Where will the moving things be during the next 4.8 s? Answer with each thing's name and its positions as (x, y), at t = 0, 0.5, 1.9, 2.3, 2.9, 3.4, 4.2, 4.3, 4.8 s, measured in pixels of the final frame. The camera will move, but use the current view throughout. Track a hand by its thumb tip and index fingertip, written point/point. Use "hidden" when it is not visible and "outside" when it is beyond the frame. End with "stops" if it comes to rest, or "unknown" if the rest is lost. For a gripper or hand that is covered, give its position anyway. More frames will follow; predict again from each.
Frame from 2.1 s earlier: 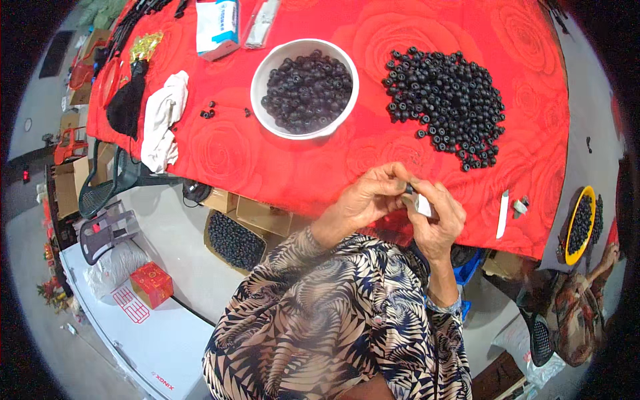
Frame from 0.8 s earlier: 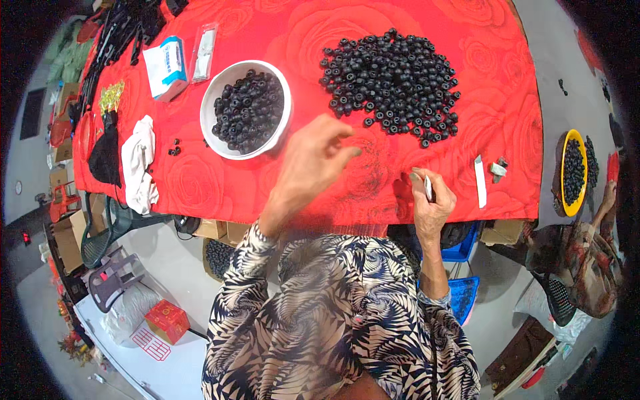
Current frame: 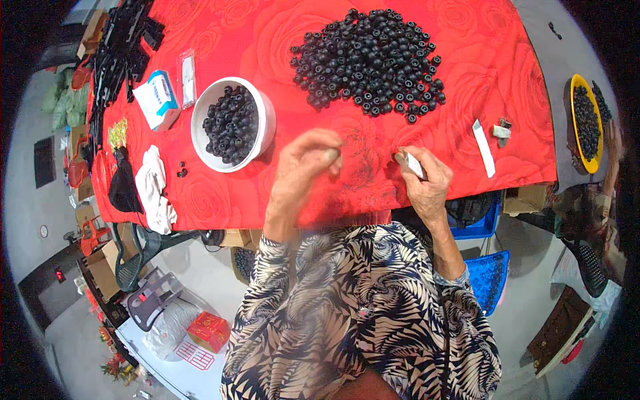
white-handled utility knife: (415, 166) (418, 163) (381, 161) (383, 159) (372, 166) (361, 168) (358, 169) (358, 169) (398, 124)
left hand: (332, 153)/(337, 143) (319, 156)/(326, 143) (338, 162)/(343, 154) (343, 161)/(347, 154) (331, 164)/(330, 145) (330, 163)/(329, 146) (329, 167)/(328, 151) (329, 166)/(328, 152) (329, 166)/(333, 154)
right hand: (402, 167)/(405, 153) (402, 162)/(407, 147) (381, 169)/(379, 153) (381, 169)/(382, 155) (370, 177)/(379, 160) (362, 177)/(369, 162) (360, 176)/(365, 162) (359, 176)/(364, 162) (399, 129)/(405, 125)

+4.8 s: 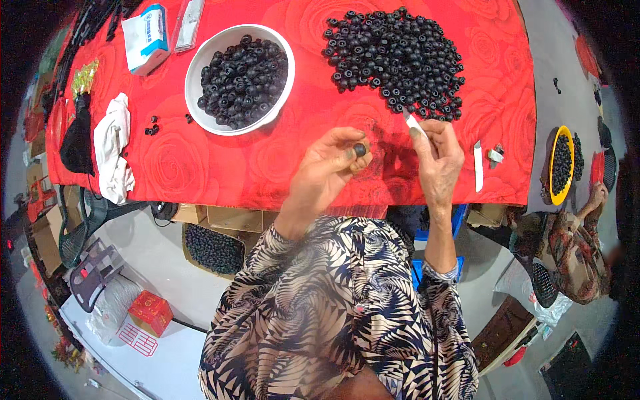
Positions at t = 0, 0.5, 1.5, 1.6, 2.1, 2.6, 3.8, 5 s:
white-handled utility knife: (415, 127) (423, 144) (388, 166) (379, 171) (377, 169) (376, 169) (424, 146) (419, 148)
left hand: (349, 153)/(355, 141) (350, 149)/(355, 137) (356, 154)/(355, 139) (356, 157)/(354, 142) (352, 161)/(350, 148) (353, 161)/(347, 150) (349, 152)/(355, 146) (339, 102)/(338, 87)
right hand: (416, 132)/(422, 130) (421, 149)/(426, 146) (386, 174)/(395, 163) (378, 179)/(389, 167) (374, 178)/(386, 168) (373, 176)/(384, 166) (421, 151)/(428, 147) (413, 150)/(423, 146)

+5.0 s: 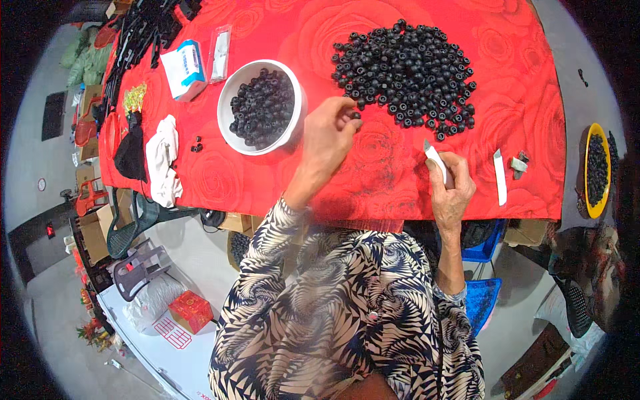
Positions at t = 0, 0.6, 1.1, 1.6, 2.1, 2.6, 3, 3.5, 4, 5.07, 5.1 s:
white-handled utility knife: (436, 160) (436, 156) (415, 169) (387, 177) (386, 178) (386, 182) (419, 147) (413, 160) (406, 200) (410, 211) (411, 204)
black plastic bead: (355, 116) (362, 144) (367, 155) (370, 158) (368, 161) (368, 166) (369, 174) (369, 166) (381, 176) (357, 185) (356, 185)
left hand: (355, 121)/(353, 107) (361, 151)/(360, 136) (363, 164)/(358, 144) (358, 167)/(360, 149) (357, 165)/(363, 150) (358, 167)/(363, 156) (360, 177)/(366, 167) (358, 167)/(367, 157) (371, 175)/(374, 166) (349, 186)/(358, 174) (348, 187)/(355, 175)
right hand: (431, 163)/(441, 158) (432, 161)/(441, 156) (414, 176)/(421, 166) (387, 186)/(397, 173) (386, 188)/(396, 175) (387, 192)/(397, 178) (422, 150)/(429, 147) (410, 169)/(418, 161) (382, 189)/(388, 169) (395, 203)/(397, 197) (396, 198)/(399, 192)

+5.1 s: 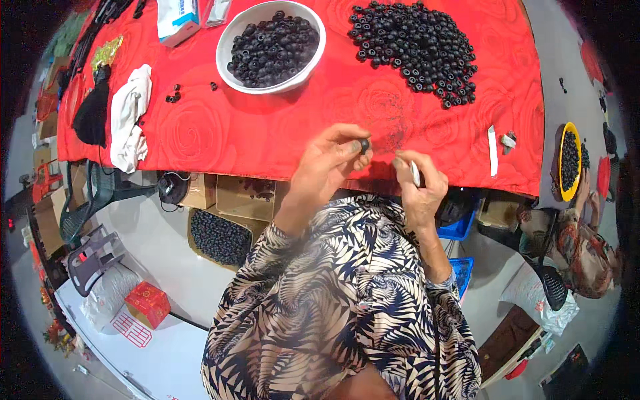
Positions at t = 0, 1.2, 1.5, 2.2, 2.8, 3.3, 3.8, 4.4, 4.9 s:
white-handled utility knife: (414, 173) (410, 151) (407, 151) (423, 159) (417, 150) (412, 146) (407, 143) stops
black plastic bead: hidden hidden hidden (366, 118) (387, 143) (387, 139) (382, 145) (376, 147) (378, 151)
left hand: (354, 146)/(363, 134) (358, 55)/(358, 48) (358, 55)/(353, 47) (362, 122)/(367, 107) (377, 147)/(384, 133) (378, 140)/(385, 128) (373, 144)/(379, 136) (368, 148)/(374, 137) (370, 153)/(376, 142)
right hand: (397, 166)/(402, 160) (394, 146)/(400, 138) (392, 145)/(399, 138) (409, 154)/(407, 148) (405, 149)/(402, 142) (409, 150)/(401, 143) (401, 149)/(402, 139) stops

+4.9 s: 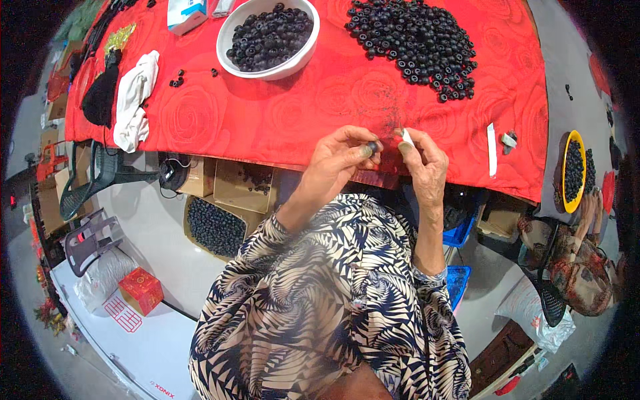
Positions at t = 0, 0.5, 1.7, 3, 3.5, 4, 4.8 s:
white-handled utility knife: (408, 139) (412, 140) (400, 152) (387, 155) (385, 154) (386, 146) (408, 136)
black plastic bead: (372, 147) (368, 146) (368, 119) (374, 136) (373, 136) (370, 146) (356, 127)
left hand: (363, 148)/(370, 137) (365, 155)/(371, 130) (361, 127)/(362, 103) (361, 132)/(368, 123) (358, 133)/(366, 124) (357, 139)/(362, 129) (343, 129)/(351, 116)
right hand: (399, 146)/(400, 136) (403, 146)/(404, 136) (389, 161)/(402, 133) (384, 163)/(395, 138) (385, 164)/(390, 142) (388, 154)/(389, 136) (406, 139)/(409, 134)

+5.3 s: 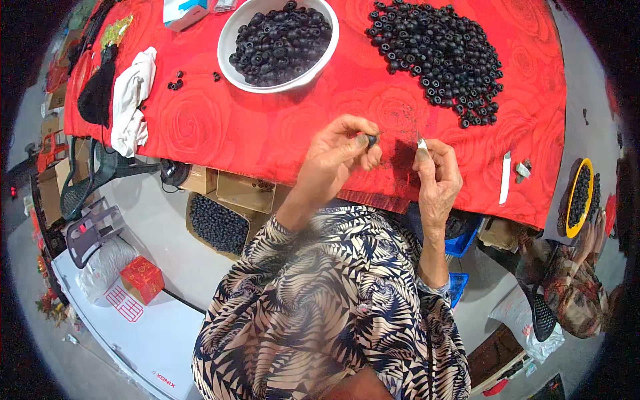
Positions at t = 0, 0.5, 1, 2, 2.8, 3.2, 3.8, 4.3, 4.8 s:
white-handled utility knife: (423, 148) (422, 143) (422, 144) (392, 163) (393, 165) (396, 161) (390, 156) (395, 154) (439, 146)
black plastic bead: (371, 140) (357, 143) (311, 128) (375, 140) (378, 148) (384, 146) (380, 142) (386, 144) (386, 143)
left hand: (362, 139)/(371, 131) (350, 142)/(362, 133) (308, 133)/(306, 114) (366, 145)/(370, 128) (371, 154)/(371, 141) (376, 148)/(376, 138) (376, 149)/(373, 140) (383, 154)/(380, 143) (378, 147)/(387, 131)
right hand: (419, 153)/(423, 146) (421, 147)/(423, 141) (422, 149)/(423, 143) (387, 171)/(400, 154) (393, 173)/(395, 159) (396, 163)/(395, 153) (394, 166)/(392, 151) (402, 159)/(401, 147) (436, 150)/(433, 143)

